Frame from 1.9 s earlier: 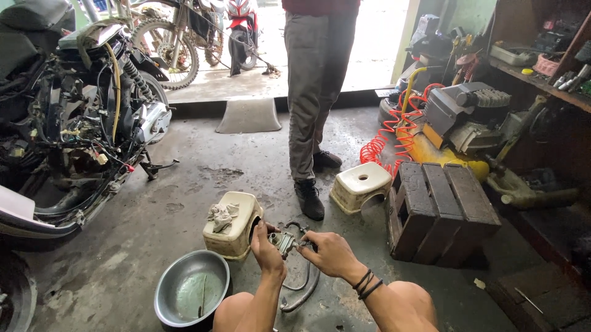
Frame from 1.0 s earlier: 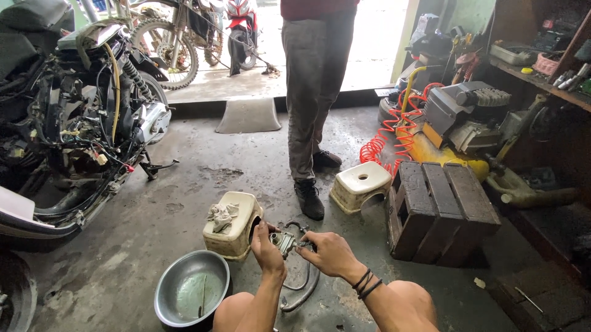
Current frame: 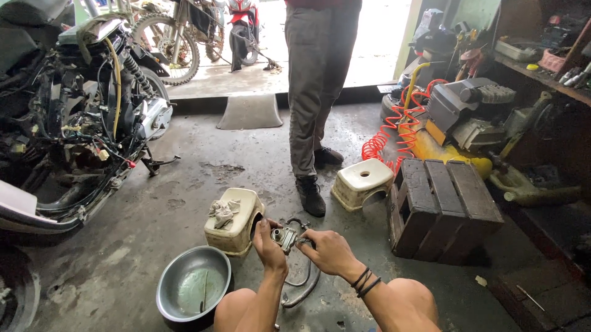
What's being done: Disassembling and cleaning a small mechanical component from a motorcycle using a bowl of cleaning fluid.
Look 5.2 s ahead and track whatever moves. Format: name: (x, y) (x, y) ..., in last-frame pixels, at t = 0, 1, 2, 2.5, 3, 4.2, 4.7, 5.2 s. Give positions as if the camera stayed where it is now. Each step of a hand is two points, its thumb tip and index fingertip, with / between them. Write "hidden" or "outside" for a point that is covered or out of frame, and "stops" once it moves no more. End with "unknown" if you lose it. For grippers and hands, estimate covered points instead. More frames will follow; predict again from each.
small grey metal carburetor: (286, 239) (312, 208) (337, 198) (335, 202) (352, 209) (347, 249) (321, 268) (341, 271)
round metal bowl: (194, 285) (194, 282) (194, 284) (206, 271) (219, 258) (331, 311) (334, 323) (317, 299)
left hand: (263, 220)/(276, 226) (189, 317)/outside (201, 312)/(196, 329) unknown
right hand: (298, 245)/(303, 242) (324, 214)/(329, 225) (348, 207)/(356, 225) (352, 205)/(352, 216) (373, 209)/(371, 220) (367, 244)/(365, 257) (331, 265)/(338, 275) (353, 272)/(354, 283)

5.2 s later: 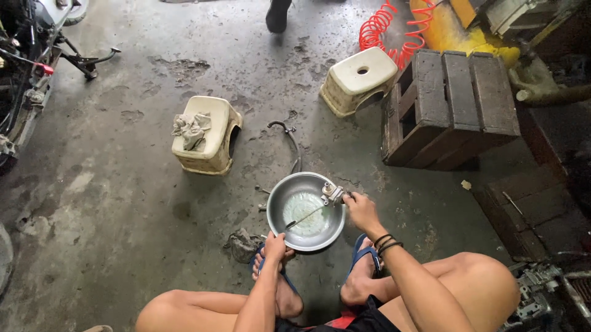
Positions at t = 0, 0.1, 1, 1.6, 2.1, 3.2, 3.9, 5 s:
small grey metal carburetor: (332, 194) (332, 193) (297, 215) (237, 210) (222, 219) (230, 240) (311, 197) (332, 178)
dark crumpled rag: (242, 244) (242, 244) (242, 244) (242, 244) (251, 245) (191, 232) stops
left hand: (284, 234)/(280, 232) (282, 231)/(278, 230) (295, 208)/(298, 207) (236, 205)/(234, 198) (218, 215)/(215, 210) (230, 237)/(224, 228) (310, 200)/(309, 174) (334, 172)/(339, 167)
right hand: (345, 195)/(346, 204) (344, 195)/(344, 203) (308, 209)/(315, 219) (314, 223)/(317, 218) (272, 246)/(273, 242) (283, 202)/(282, 195) (332, 189)/(332, 188) (345, 161)/(351, 165)

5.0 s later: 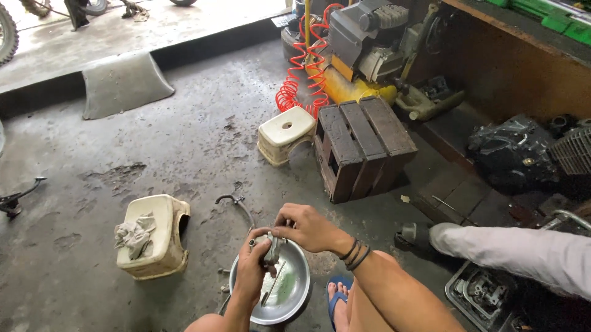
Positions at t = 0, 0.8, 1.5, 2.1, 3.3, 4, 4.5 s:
small grey metal carburetor: (268, 248) (264, 242) (257, 239) (245, 249) (264, 234) stops
left hand: (269, 241)/(273, 234) (259, 236)/(262, 229) (249, 243)/(250, 226) (230, 239)/(255, 232) (245, 234)/(264, 227) (260, 237)/(269, 227) (281, 242)/(258, 217)
right hand: (272, 230)/(280, 231) (282, 227)/(286, 224) (281, 237)/(284, 231) (279, 241)/(281, 235) (279, 237)/(279, 237) (281, 232)/(281, 232) (285, 227)/(282, 223)

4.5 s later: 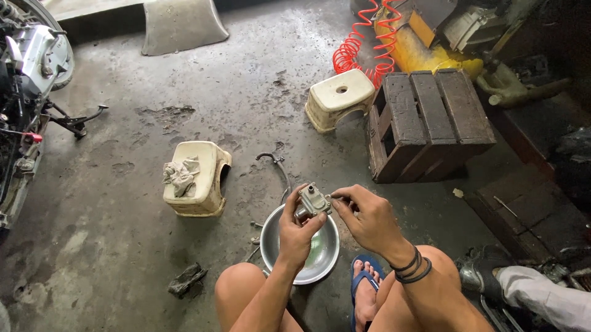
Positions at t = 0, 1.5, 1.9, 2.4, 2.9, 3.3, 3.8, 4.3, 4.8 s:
small grey metal carburetor: (313, 201) (316, 206) (333, 202) (382, 207) (387, 211) (378, 207) (300, 213) (203, 294) outside
left hand: (326, 215)/(306, 184) (319, 207)/(308, 193) (331, 202)/(327, 190) (379, 206)/(381, 195) (393, 217)/(387, 197) (383, 213)/(377, 193) (307, 222)/(292, 198) (205, 299)/(197, 278) outside/(120, 326)
right hand: (335, 201)/(332, 196) (333, 211)/(334, 204) (353, 206)/(356, 203) (398, 215)/(403, 212) (453, 220)/(452, 223) (426, 221)/(426, 221) (340, 207)/(340, 204) (242, 237)/(245, 235) (180, 257)/(182, 245)

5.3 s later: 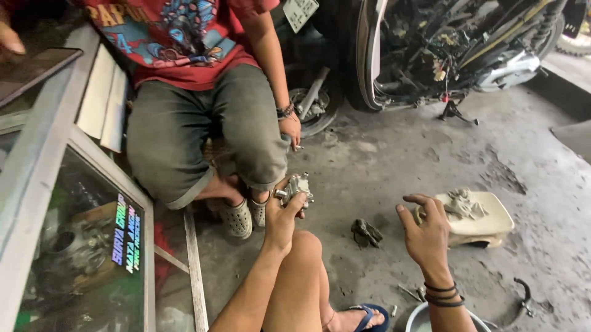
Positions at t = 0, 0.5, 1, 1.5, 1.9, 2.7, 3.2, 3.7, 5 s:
small grey metal carburetor: (295, 190) (375, 208) outside outside outside outside outside outside outside
left hand: (303, 193)/(295, 178) (388, 225)/(380, 195) outside outside outside outside (571, 330)/outside outside (553, 320)/(561, 326)
right hand: (398, 206)/(407, 198) (456, 240)/(465, 234) outside outside outside outside outside outside outside

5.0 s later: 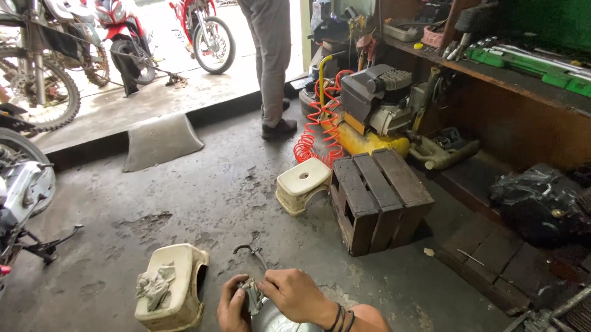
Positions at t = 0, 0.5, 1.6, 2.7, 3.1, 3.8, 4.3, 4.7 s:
small grey metal carburetor: (251, 294) (252, 295) (251, 292) (252, 293) (250, 294) (247, 297) (241, 303) (240, 301)
left hand: (241, 288)/(247, 278) (243, 285)/(249, 279) (242, 285)/(247, 279) (242, 284)/(247, 280) (242, 287)/(246, 280) (238, 291)/(243, 281) (211, 293)/(239, 282) (219, 289)/(237, 282)
right hand: (260, 282)/(278, 293) (261, 282)/(278, 294) (322, 283)/(361, 254) (308, 268)/(335, 232) (303, 266)/(325, 230) (293, 265)/(302, 234) (285, 267)/(288, 239) (282, 270)/(283, 244)

